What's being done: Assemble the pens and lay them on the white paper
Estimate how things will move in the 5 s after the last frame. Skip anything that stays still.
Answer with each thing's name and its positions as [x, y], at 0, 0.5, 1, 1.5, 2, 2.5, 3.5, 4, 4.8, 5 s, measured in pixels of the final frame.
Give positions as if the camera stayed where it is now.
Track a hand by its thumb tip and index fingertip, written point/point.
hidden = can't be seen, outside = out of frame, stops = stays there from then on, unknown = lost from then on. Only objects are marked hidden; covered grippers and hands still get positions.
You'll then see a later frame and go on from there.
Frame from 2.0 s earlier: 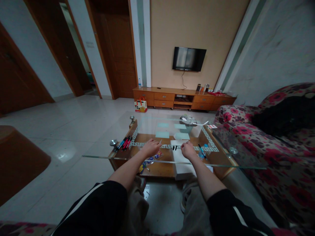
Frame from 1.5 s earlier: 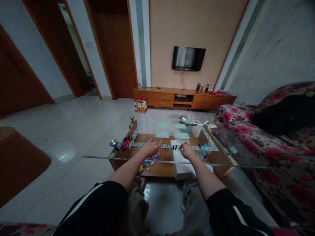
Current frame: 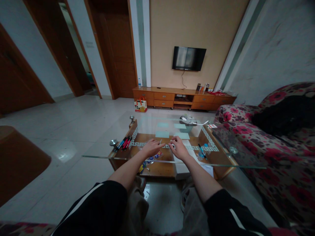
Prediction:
left hand: [159, 149]/[165, 145] [158, 148]/[163, 144] [157, 146]/[162, 144] [157, 147]/[162, 144] [157, 147]/[163, 144] [158, 145]/[164, 143] [167, 146]/[171, 145] [169, 147]/[169, 146] [166, 153]/[168, 152] [167, 153]/[168, 153]
right hand: [170, 144]/[170, 145] [174, 147]/[173, 146] [183, 152]/[182, 152] [183, 152]/[183, 151] [182, 151]/[183, 151] [185, 142]/[185, 143] [178, 149]/[177, 146] [182, 149]/[185, 145] [182, 152]/[181, 149] [180, 153]/[179, 152]

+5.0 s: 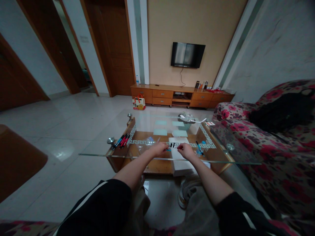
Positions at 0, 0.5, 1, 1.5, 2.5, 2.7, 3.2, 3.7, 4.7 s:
blue pen barrel: [168, 149] [168, 149] [166, 148] [166, 149] [167, 149] [167, 149] [168, 144] [169, 144] [164, 139]
left hand: [166, 151]/[167, 151] [166, 150]/[167, 150] [162, 146]/[161, 146] [161, 146]/[160, 147] [163, 150]/[164, 149] [163, 150]/[165, 150] [165, 148]/[165, 147] [167, 148]/[167, 146] [166, 141]/[165, 142]
right hand: [179, 150]/[178, 150] [179, 150]/[177, 148] [184, 147]/[183, 147] [181, 149]/[180, 149] [181, 151]/[180, 150] [181, 151]/[180, 151] [181, 142]/[179, 142] [176, 143]/[174, 142] [183, 147]/[182, 146]

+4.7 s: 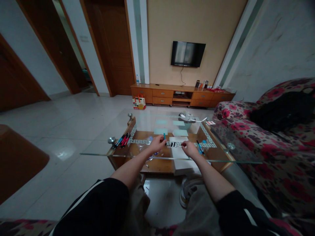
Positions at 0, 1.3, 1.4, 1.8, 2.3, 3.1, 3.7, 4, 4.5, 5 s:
blue pen barrel: [163, 138] [164, 139] [164, 139] [164, 141] [164, 141] [168, 145] [171, 147] [169, 149] [171, 147] [171, 147]
thin pen refill: hidden hidden hidden [172, 148] [170, 149] [175, 139] [179, 139] [179, 139] [177, 141] [176, 141]
left hand: [166, 140]/[164, 141] [165, 141]/[164, 143] [165, 141]/[164, 142] [166, 143]/[164, 144] [166, 143]/[164, 144] [169, 147]/[167, 149] [173, 150]/[170, 150] [171, 151]/[169, 151] [171, 151]/[169, 152] [173, 149]/[170, 152]
right hand: [183, 147]/[181, 145] [182, 150]/[181, 150] [182, 149]/[181, 150] [180, 147]/[179, 148] [177, 146]/[177, 147] [179, 141]/[180, 137] [182, 136]/[181, 138] [183, 136]/[183, 138] [181, 138]/[180, 141] [178, 139]/[178, 143]

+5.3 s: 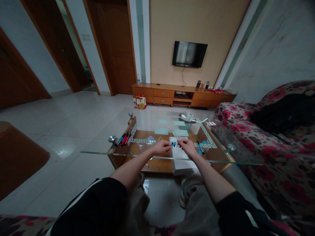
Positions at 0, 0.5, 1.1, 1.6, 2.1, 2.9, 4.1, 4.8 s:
blue pen barrel: [172, 146] [172, 146] [172, 148] [169, 152] [169, 155] [169, 153] [165, 148] [166, 148]
thin pen refill: [176, 141] [176, 141] [175, 142] [173, 146] [171, 146] [171, 144] [165, 139] [165, 139]
left hand: [172, 148]/[169, 151] [173, 149]/[169, 152] [173, 149]/[169, 152] [174, 151]/[172, 151] [173, 154]/[173, 147] [174, 149]/[172, 147] [167, 143]/[166, 141] [168, 143]/[166, 141]
right hand: [178, 140]/[179, 144] [177, 140]/[178, 144] [176, 141]/[177, 145] [174, 143]/[174, 147] [172, 146]/[172, 148] [173, 143]/[175, 147] [180, 148]/[177, 147] [179, 149]/[178, 148]

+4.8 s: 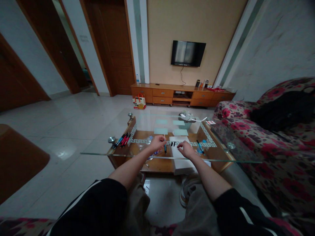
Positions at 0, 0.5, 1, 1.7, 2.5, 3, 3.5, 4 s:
blue pen barrel: [165, 148] [166, 149] [166, 154] stops
thin pen refill: [164, 138] [165, 138] [170, 145] stops
left hand: [167, 142]/[166, 141] [169, 143]/[167, 142] [171, 150]/[171, 148] [170, 152]/[172, 151] [170, 152]/[172, 152] [171, 152]/[172, 144] stops
right hand: [179, 149]/[178, 148] [180, 145]/[179, 145] [177, 139]/[177, 139] [174, 141]/[175, 140] [173, 143]/[173, 140] stops

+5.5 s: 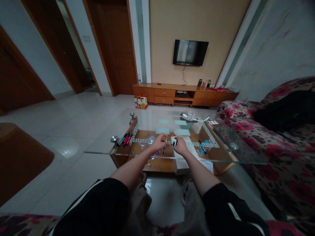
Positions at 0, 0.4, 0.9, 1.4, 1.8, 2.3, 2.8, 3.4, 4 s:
black pen grip section: [176, 143] [176, 141] [177, 139] [176, 136] [176, 137] [176, 137] [175, 138] [172, 140] [170, 141]
left hand: [167, 144]/[167, 137] [167, 144]/[167, 138] [169, 144]/[168, 138] [169, 146]/[170, 140] stops
right hand: [176, 146]/[175, 139] [177, 145]/[175, 139] [179, 137]/[180, 135] [179, 135]/[179, 135] [179, 134]/[178, 135] [179, 134]/[179, 135] [178, 135]/[178, 135] [174, 137]/[174, 137] [172, 139]/[173, 139]

